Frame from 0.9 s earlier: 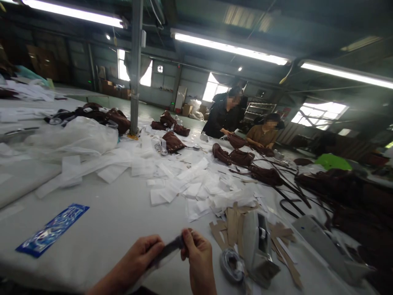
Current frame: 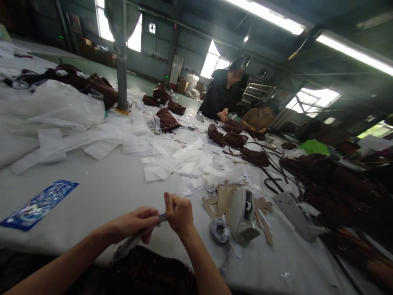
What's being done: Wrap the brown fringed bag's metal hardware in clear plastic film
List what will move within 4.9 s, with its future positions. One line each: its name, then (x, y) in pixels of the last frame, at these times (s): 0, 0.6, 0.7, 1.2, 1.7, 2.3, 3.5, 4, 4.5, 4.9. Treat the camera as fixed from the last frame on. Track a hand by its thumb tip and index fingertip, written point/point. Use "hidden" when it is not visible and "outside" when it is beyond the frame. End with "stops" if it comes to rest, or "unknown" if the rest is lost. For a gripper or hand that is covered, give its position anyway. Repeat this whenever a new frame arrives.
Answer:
gray film-wrapped strap: (158, 220) (167, 206) (165, 206) (160, 202) (161, 211) (162, 206) hidden (172, 180) (178, 180) (175, 180)
coiled gray film-wrapped strap: (219, 231) (219, 231) (219, 231) (219, 231) (219, 231) (219, 231) (225, 238) (214, 181) (190, 172) (190, 172)
brown fringed bag: (150, 275) (150, 275) (150, 275) (150, 275) (150, 275) hidden (166, 256) (176, 227) (172, 204) (172, 204)
left hand: (160, 219)/(154, 226) (159, 205)/(159, 219) (160, 208)/(158, 221) (158, 204)/(154, 215) (157, 201)/(153, 213) (158, 210)/(165, 206) unknown
right hand: (166, 194)/(164, 207) (177, 184)/(172, 189) (176, 185)/(171, 190) (169, 186)/(160, 191) (170, 199)/(161, 211) (176, 196)/(164, 201) (236, 257)/(232, 244) (220, 192)/(217, 191) (179, 185)/(181, 184) (174, 184)/(173, 187)

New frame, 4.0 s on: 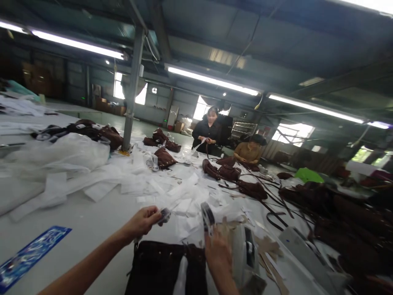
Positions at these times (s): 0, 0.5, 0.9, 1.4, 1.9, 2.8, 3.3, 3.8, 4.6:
gray film-wrapped strap: (164, 216) (171, 217) (168, 218) (172, 220) (169, 220) (165, 223) stops
coiled gray film-wrapped strap: (208, 217) (184, 210) stops
brown fringed bag: (167, 270) (165, 252) stops
left hand: (165, 211)/(161, 222) (171, 212)/(164, 218) (169, 211)/(165, 220) (171, 215)/(169, 225) (168, 215)/(166, 224) (166, 213)/(163, 229) (166, 214)/(166, 227) (167, 216)/(168, 228) (167, 217)/(165, 229)
right hand: (209, 227)/(209, 227) (172, 223)/(174, 221) (167, 223)/(166, 227) (168, 223)/(166, 230) (168, 226)/(164, 228) (167, 221)/(164, 214) (167, 221)/(165, 218) (167, 223)/(163, 217) (207, 224)/(204, 227)

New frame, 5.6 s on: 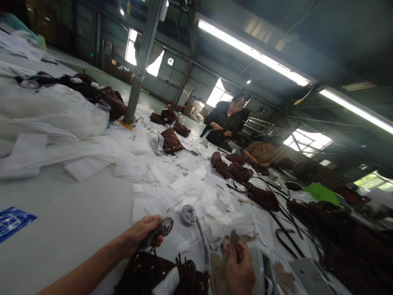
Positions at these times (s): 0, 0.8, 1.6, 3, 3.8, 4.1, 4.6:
gray film-wrapped strap: (165, 227) (167, 229) (169, 228) (170, 227) (173, 230) (173, 233) (167, 229)
brown cardboard strip: (233, 241) (170, 232) (171, 232) (171, 235) (174, 232) (173, 233) (171, 237)
left hand: (164, 216)/(163, 226) (167, 221)/(172, 219) (167, 219)/(169, 222) (167, 222)/(168, 220) (171, 230)/(172, 230) (172, 235)/(172, 235) (167, 227)/(168, 230)
right hand: (228, 244)/(229, 243) (170, 231)/(165, 246) (172, 229)/(172, 247) (170, 234)/(171, 227) (177, 234)/(180, 233) (174, 231)/(186, 227) (171, 250)/(172, 237)

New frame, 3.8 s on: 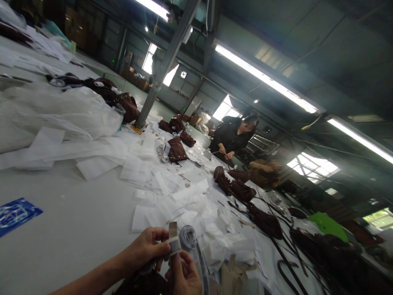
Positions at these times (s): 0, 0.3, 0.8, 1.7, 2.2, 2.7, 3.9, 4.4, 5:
gray film-wrapped strap: (173, 246) (173, 250) (169, 245) (165, 258) (162, 263) (162, 262) (159, 266) (164, 269) (170, 273)
brown cardboard strip: (174, 248) (173, 249) (172, 254) (173, 258) (168, 252) (170, 249) (164, 254) (173, 256) (173, 257)
left hand: (172, 246)/(172, 245) (174, 252)/(172, 251) (169, 243)/(169, 246) (173, 260)/(175, 261) (170, 257)/(170, 263) (172, 260)/(170, 264) (167, 243)/(157, 256) (163, 275)/(166, 273) (170, 275)/(173, 272)
right hand: (178, 251)/(179, 250) (176, 248)/(187, 244) (170, 269)/(172, 254) (176, 261)/(172, 251) (174, 266)/(173, 254) (175, 267)/(171, 250) (162, 276)/(160, 266) unknown

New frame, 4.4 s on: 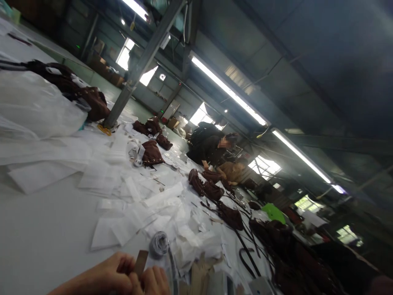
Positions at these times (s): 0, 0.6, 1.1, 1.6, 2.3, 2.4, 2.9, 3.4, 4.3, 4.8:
gray film-wrapped strap: (129, 281) (136, 283) (133, 275) (130, 280) (132, 283) (132, 281) (125, 280) (124, 276) (133, 260) (126, 262)
brown cardboard strip: (141, 264) (140, 265) (136, 265) (142, 268) (136, 274) (136, 278) (132, 284) (125, 279) (137, 263) (130, 247)
left hand: (128, 287)/(132, 285) (136, 285)/(139, 281) (132, 273)/(134, 262) (129, 282)/(143, 283) (134, 272)/(131, 281) (137, 268)/(133, 276) (138, 255)/(131, 270) (136, 252)/(130, 262) (131, 244)/(136, 251) (129, 240)/(126, 256)

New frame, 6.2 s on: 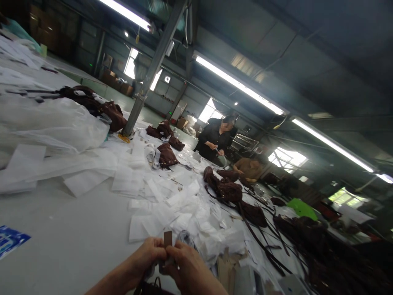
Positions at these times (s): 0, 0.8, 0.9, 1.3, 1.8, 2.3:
gray film-wrapped strap: (166, 264) (164, 259) (165, 258) (170, 261) (170, 274) (163, 279)
brown cardboard strip: (168, 243) (166, 244) (167, 243) (172, 253) (179, 263) (181, 265)
left hand: (168, 255)/(172, 256) (166, 249)/(168, 246) (168, 245)/(166, 245) (168, 243)/(172, 255) (172, 268)/(172, 259) (174, 268)/(172, 269)
right hand: (168, 269)/(165, 262) (170, 260)/(171, 239) (170, 259)/(170, 243) (175, 261)/(172, 251) (180, 273)/(173, 253) (185, 277)/(176, 251)

